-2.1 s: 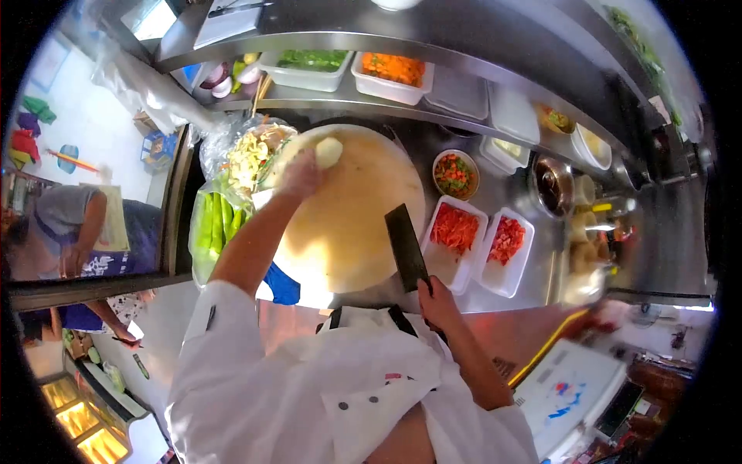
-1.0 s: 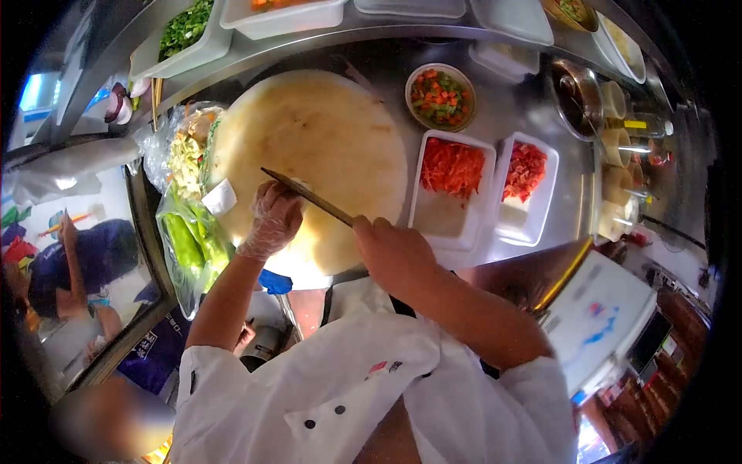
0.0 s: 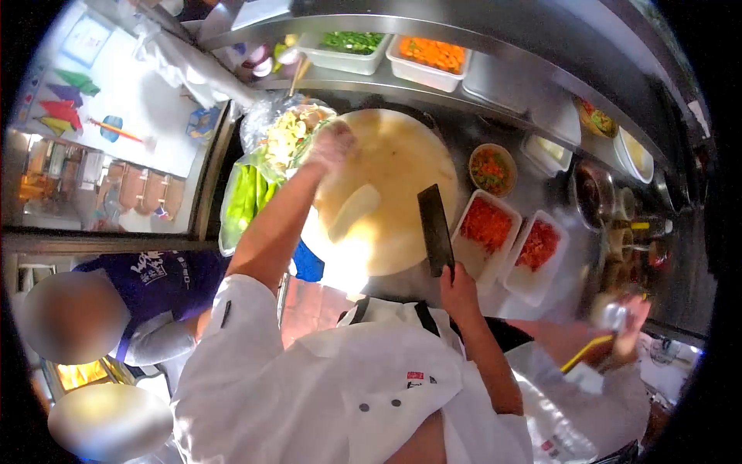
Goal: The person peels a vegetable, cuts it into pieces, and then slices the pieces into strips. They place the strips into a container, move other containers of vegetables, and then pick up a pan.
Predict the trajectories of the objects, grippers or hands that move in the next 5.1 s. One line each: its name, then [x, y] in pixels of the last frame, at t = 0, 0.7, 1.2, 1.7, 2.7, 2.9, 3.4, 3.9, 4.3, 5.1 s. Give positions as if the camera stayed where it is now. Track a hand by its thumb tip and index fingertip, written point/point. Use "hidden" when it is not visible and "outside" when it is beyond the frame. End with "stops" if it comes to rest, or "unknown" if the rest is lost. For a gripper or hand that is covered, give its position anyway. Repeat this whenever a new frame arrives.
cleaver with wooden handle: [436, 230] [434, 234] [419, 229] [369, 212] [355, 208] [352, 205] [361, 213] [366, 217] [377, 213] [422, 160]
peeled cucumber piece: [354, 211] [366, 210] [358, 224] [361, 220] [356, 214] [355, 209] [360, 216] [360, 218] [353, 228] [356, 229]
left hand: [350, 140]/[346, 133] [359, 222]/[357, 205] [343, 232]/[350, 216] [348, 223]/[346, 211] [349, 225]/[348, 212] [351, 225]/[348, 210] [358, 233]/[349, 212] [358, 234]/[351, 210] [346, 247]/[342, 228] [328, 277]/[320, 257]
right hand: [445, 268]/[448, 268] [441, 270]/[445, 273] [428, 267]/[435, 267] [386, 242]/[395, 239] [377, 236]/[384, 233] [376, 233]/[381, 229] [379, 241]/[387, 237] [390, 244]/[396, 241] [392, 244]/[403, 244] [434, 198]/[445, 179]

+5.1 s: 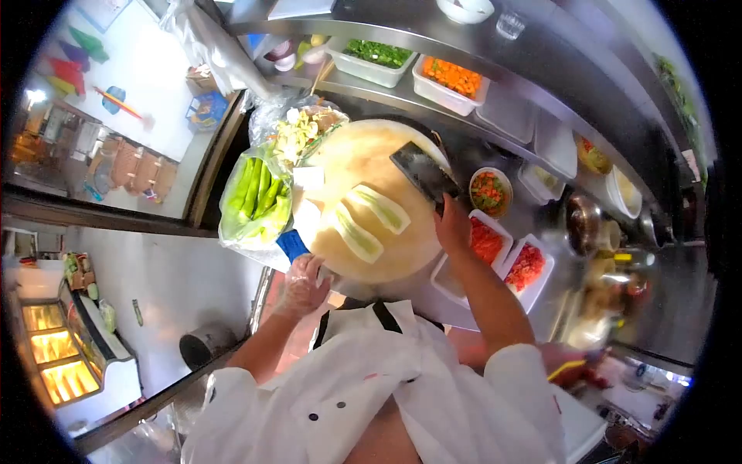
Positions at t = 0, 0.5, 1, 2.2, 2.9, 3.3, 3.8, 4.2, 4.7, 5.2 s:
peeled cucumber piece: [357, 234] [357, 234] [360, 242] [389, 322] [297, 193] [286, 161] [294, 133] [295, 127] [292, 135] [293, 138]
left hand: [328, 279]/[323, 258] [324, 302]/[321, 283] [341, 245]/[362, 232] [368, 380]/[387, 325] [283, 222]/[295, 204] [281, 183]/[284, 179] [285, 158]/[284, 152] [288, 141]/[292, 144] [287, 140]/[294, 129] [286, 156]/[289, 141]
right hand: [434, 213]/[447, 196] [434, 229]/[440, 213] [394, 347]/[402, 342] [430, 285]/[387, 277] [328, 167]/[299, 167] [304, 141]/[283, 145] [311, 119]/[292, 125] [305, 123]/[291, 128] [303, 128]/[289, 127] [303, 130]/[292, 131]

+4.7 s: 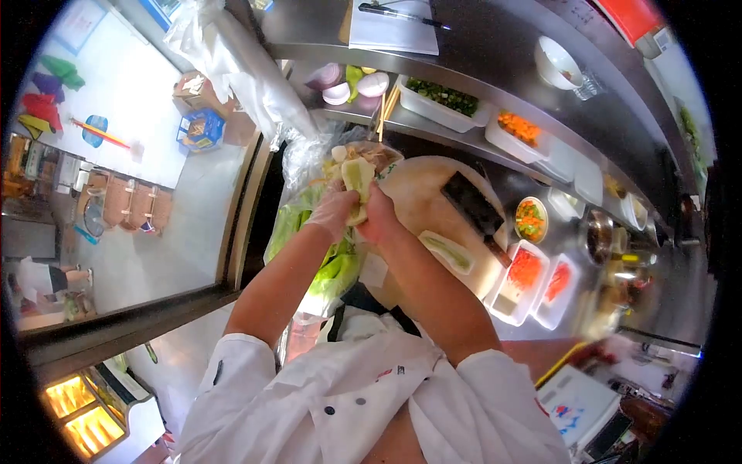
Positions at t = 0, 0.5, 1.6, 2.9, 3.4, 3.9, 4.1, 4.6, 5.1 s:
left hand: [359, 197]/[360, 180] [354, 212]/[353, 193] [356, 174]/[361, 161] [351, 170]/[366, 173] [350, 162]/[352, 153] [345, 163]/[352, 157] [343, 163]/[348, 156] [342, 163]/[348, 164] [339, 169]/[348, 167]
right hand: [371, 179]/[351, 177] [370, 181]/[353, 179] [376, 178]/[358, 177] [374, 181]/[354, 182] [368, 208]/[355, 205] [364, 202]/[353, 209] [362, 196]/[354, 205] [358, 188]/[351, 193] [358, 189]/[351, 188]

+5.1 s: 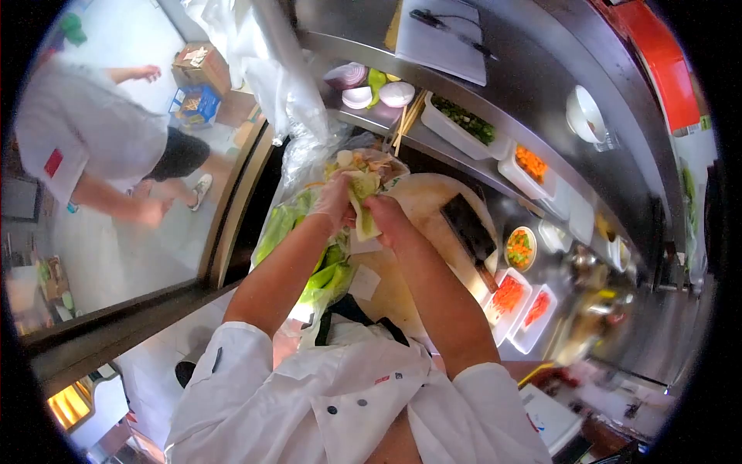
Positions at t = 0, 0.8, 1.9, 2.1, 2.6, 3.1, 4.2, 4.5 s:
peeled cucumber piece: [364, 205] [366, 212] [365, 214] [365, 215] [364, 212] [366, 215] [393, 227] [406, 240]
left hand: [346, 177]/[354, 176] [345, 175]/[350, 174] [344, 177]/[347, 174] [346, 178]/[348, 174] [347, 180]/[356, 183] [359, 182]/[360, 178] [360, 170]/[356, 164] [354, 180]/[361, 166]
right hand: [363, 201]/[354, 198] [363, 193]/[357, 202] [356, 189]/[350, 195] [353, 185]/[346, 194] [362, 182]/[350, 191] [369, 192]/[358, 197] [403, 209]/[392, 214] [422, 222]/[409, 227]

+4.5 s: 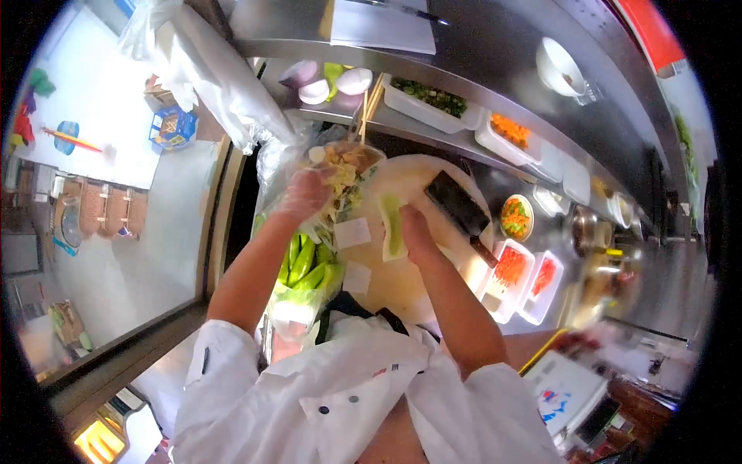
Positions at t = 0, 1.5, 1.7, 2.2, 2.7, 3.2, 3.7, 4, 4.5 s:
peeled cucumber piece: [393, 227] [405, 183] [407, 184] [413, 191] stops
peeled cucumber piece: hidden [430, 253] [430, 253] [432, 253] [429, 251] [398, 232] [340, 200] stops
left hand: [326, 176]/[330, 161] [354, 203]/[355, 197] [362, 202]/[363, 197] [355, 201]/[356, 194] [339, 211]/[343, 195] [379, 252]/[390, 239] [337, 243]/[348, 193] [336, 233]/[344, 197] [334, 224]/[343, 210]
right hand: [405, 207]/[392, 214] [407, 182]/[414, 175] [414, 189]/[422, 175] [444, 269]/[448, 260] [434, 274]/[454, 246] [392, 266]/[418, 234] [362, 205]/[351, 193] [348, 211]/[332, 199] [346, 213]/[334, 202]

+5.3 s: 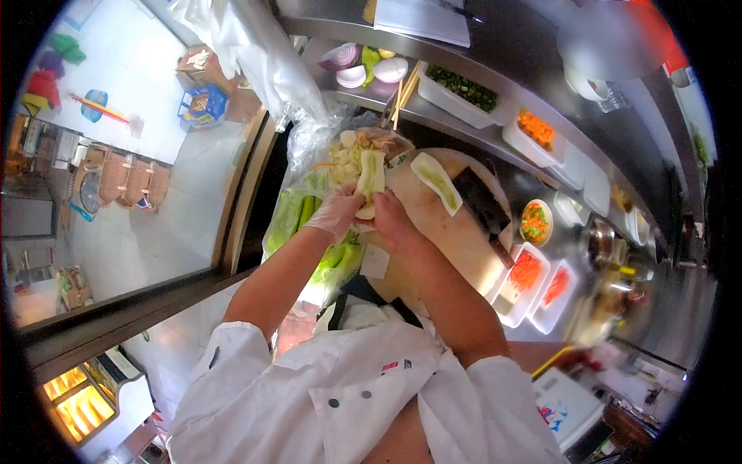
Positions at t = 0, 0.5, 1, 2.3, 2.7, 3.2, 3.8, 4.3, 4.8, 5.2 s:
peeled cucumber piece: [370, 182] [367, 183] [362, 183] [383, 173] [390, 183] [373, 185] [373, 186] [369, 185] [365, 189] [366, 181]
left hand: [366, 195]/[373, 188] [357, 204]/[361, 192] [360, 172]/[366, 175] [349, 177]/[357, 173] [381, 217]/[389, 205] [369, 201]/[377, 202] [369, 207]/[374, 203] [366, 202]/[372, 208] [365, 184]/[366, 190] [365, 178]/[368, 171]
right hand: [372, 193]/[364, 187] [367, 198]/[358, 190] [366, 194]/[356, 184] [430, 168]/[417, 167] [424, 152]/[386, 147] [398, 154]/[366, 162] [394, 154]/[366, 162] [394, 154]/[363, 161] [389, 157]/[367, 168] [389, 149]/[367, 157]

